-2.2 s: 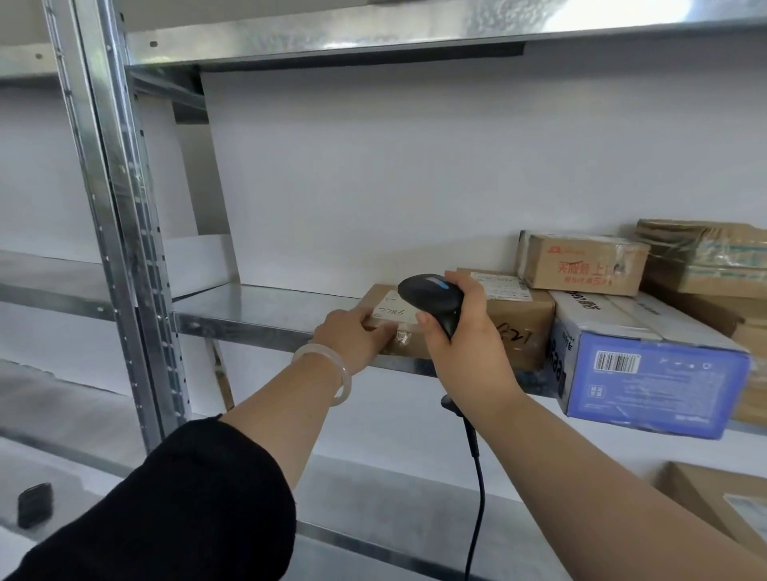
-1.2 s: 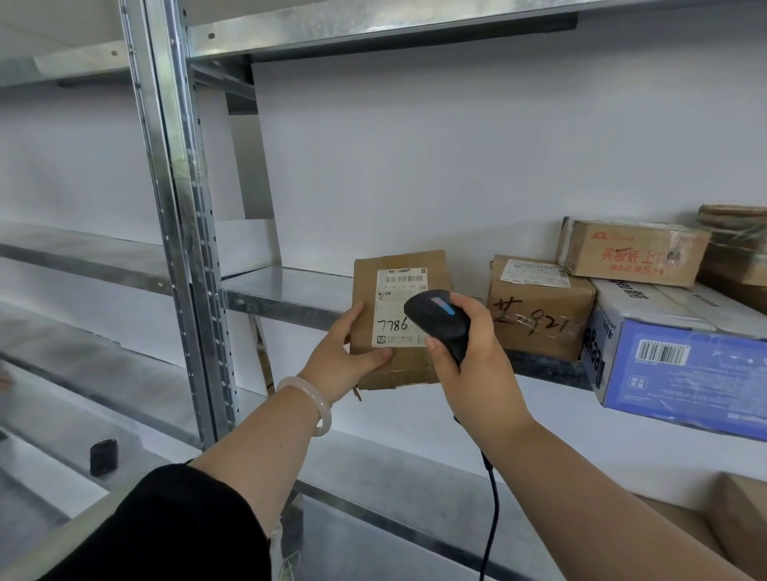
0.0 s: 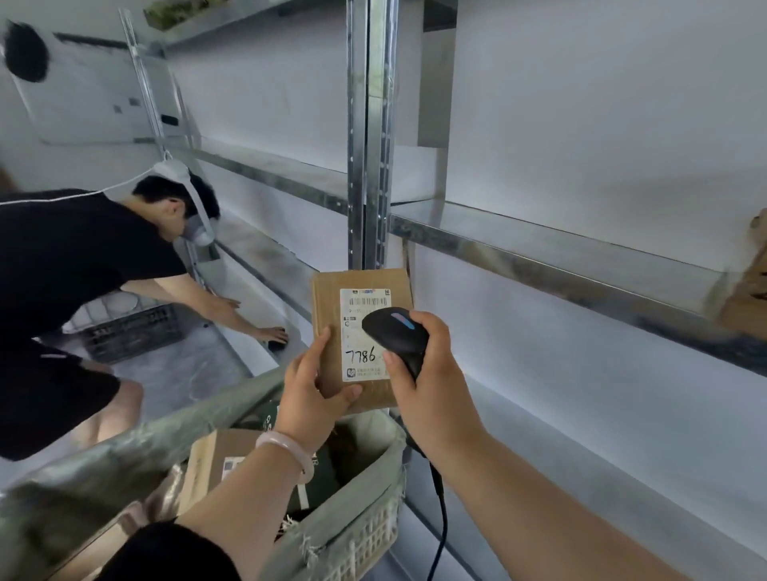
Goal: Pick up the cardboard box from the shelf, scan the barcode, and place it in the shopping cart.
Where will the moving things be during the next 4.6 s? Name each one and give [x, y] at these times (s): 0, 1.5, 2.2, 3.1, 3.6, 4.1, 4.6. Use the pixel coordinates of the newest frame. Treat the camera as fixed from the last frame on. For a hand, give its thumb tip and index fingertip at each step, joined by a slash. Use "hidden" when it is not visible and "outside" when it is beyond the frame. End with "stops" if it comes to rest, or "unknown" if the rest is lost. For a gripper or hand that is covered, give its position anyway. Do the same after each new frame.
black barcode scanner: [399, 334] [349, 389] [534, 358] outside outside outside outside
flat cardboard box marked 7786: [360, 338] [309, 422] [331, 419] stops
left hand: [356, 388]/[326, 327] [297, 438]/[275, 401] [511, 370]/[497, 316] outside outside outside outside
right hand: [389, 352]/[408, 312] [341, 401]/[356, 369] [518, 376]/[548, 342] outside unknown

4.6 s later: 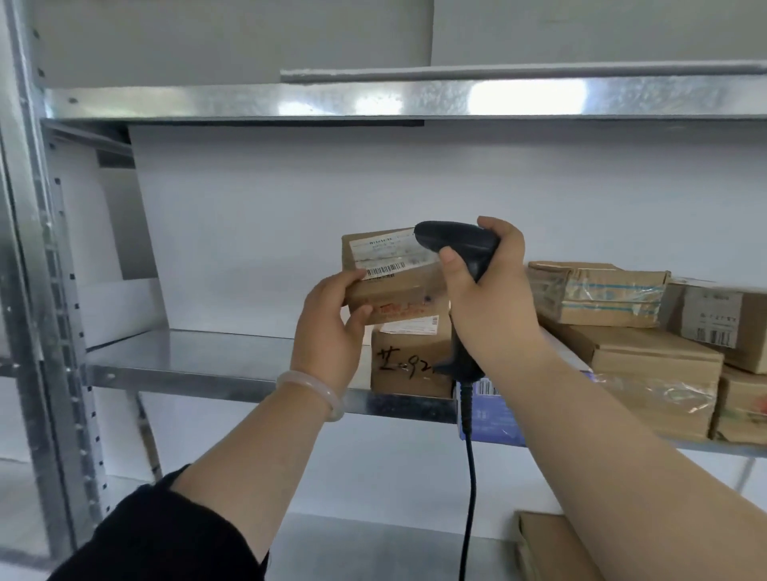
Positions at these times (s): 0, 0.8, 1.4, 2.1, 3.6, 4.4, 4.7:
black barcode scanner: [461, 243] [351, 344] [314, 416] [216, 474] outside outside outside
small cardboard box with red print: [393, 273] [293, 346] [259, 418] [151, 452] outside outside outside
left hand: [364, 305]/[364, 270] [296, 380]/[258, 321] [262, 453]/[235, 392] [164, 493]/[105, 441] outside outside outside
right hand: [453, 248]/[483, 218] [338, 364]/[364, 324] [306, 445]/[324, 398] [207, 510]/[223, 449] outside outside outside

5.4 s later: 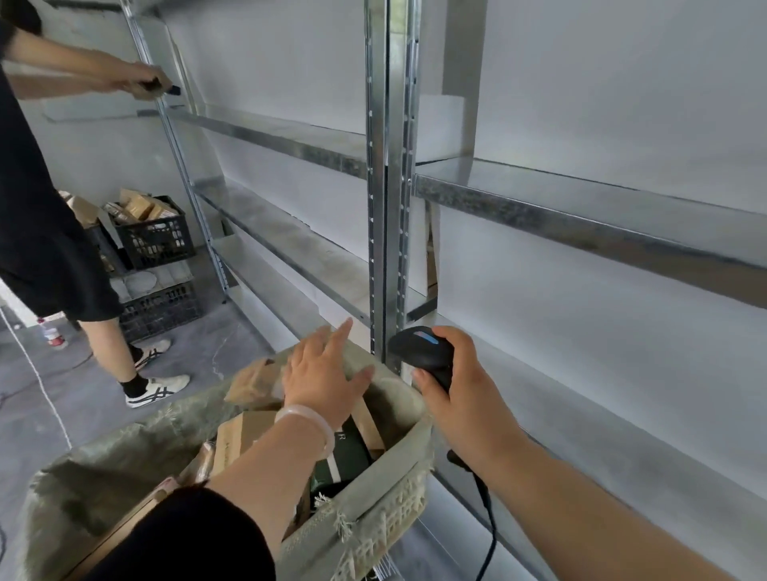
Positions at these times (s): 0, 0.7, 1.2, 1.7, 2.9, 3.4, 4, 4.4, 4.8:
black barcode scanner: [424, 351] outside outside outside [739, 245] [567, 284] [442, 338] [405, 357] [366, 365]
cardboard box marked 921: outside outside outside outside [627, 224] [495, 266] [393, 326] [357, 352] [316, 361]
left hand: [371, 359]/[345, 314] outside/[744, 116] outside outside [610, 260]/[572, 193] [482, 300]/[438, 243] [391, 349]/[349, 301] [362, 373]/[324, 332] [327, 382]/[284, 346]
right hand: [412, 373]/[431, 326] outside unknown

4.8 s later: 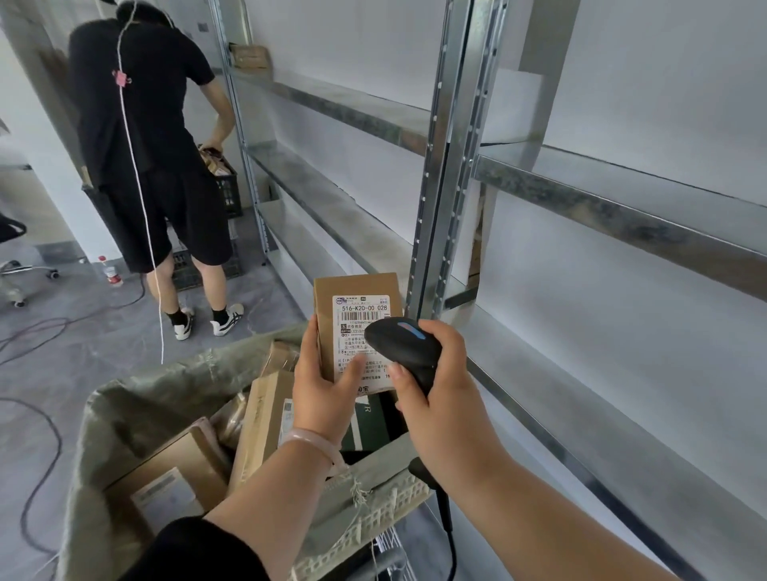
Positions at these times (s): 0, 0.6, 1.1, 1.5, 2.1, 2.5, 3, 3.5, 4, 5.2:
black barcode scanner: [405, 344] [240, 397] [181, 434] [295, 355] outside hidden hidden hidden hidden hidden
cardboard box marked 921: [357, 333] [163, 420] [134, 520] stops
left hand: [360, 356]/[322, 314] [173, 438]/[110, 420] [155, 485]/[94, 467] [262, 370]/[233, 333] [688, 290]/[668, 223] outside unknown
right hand: [391, 366]/[413, 323] [231, 418]/[238, 375] [173, 452]/[180, 406] [287, 375]/[299, 335] [738, 323]/outside unknown

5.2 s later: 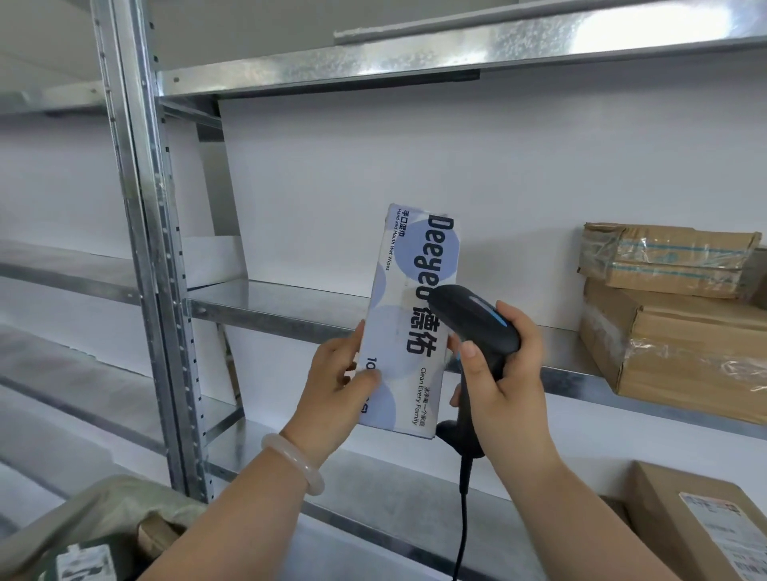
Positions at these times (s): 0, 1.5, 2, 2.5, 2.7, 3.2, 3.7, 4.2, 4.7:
black barcode scanner: [477, 321] [400, 317] [363, 325] [253, 387] [238, 400] [191, 435] [20, 543] outside [37, 476]
blue and white Deeyeo box: [407, 319] [331, 320] [288, 318] [193, 353] [176, 368] [118, 408] outside outside outside
left hand: [372, 361]/[376, 317] [306, 369]/[294, 323] [278, 352]/[252, 315] [216, 393]/[175, 359] [198, 410]/[155, 379] [147, 449]/[90, 428] outside outside outside
right hand: [463, 342]/[494, 306] [392, 328]/[412, 300] [354, 344]/[371, 307] [244, 413]/[258, 373] [228, 428]/[243, 388] [179, 465]/[196, 415] [6, 578]/[17, 522] outside [26, 507]/[43, 455]

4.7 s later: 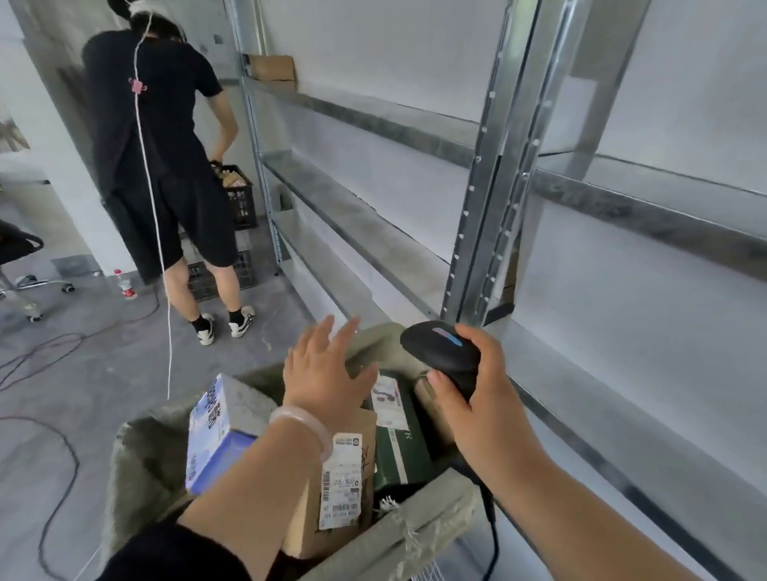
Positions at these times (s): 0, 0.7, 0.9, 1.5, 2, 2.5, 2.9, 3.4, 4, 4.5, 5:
small cardboard box with blue-striped tape: hidden hidden hidden hidden hidden hidden hidden hidden hidden outside [650, 474]

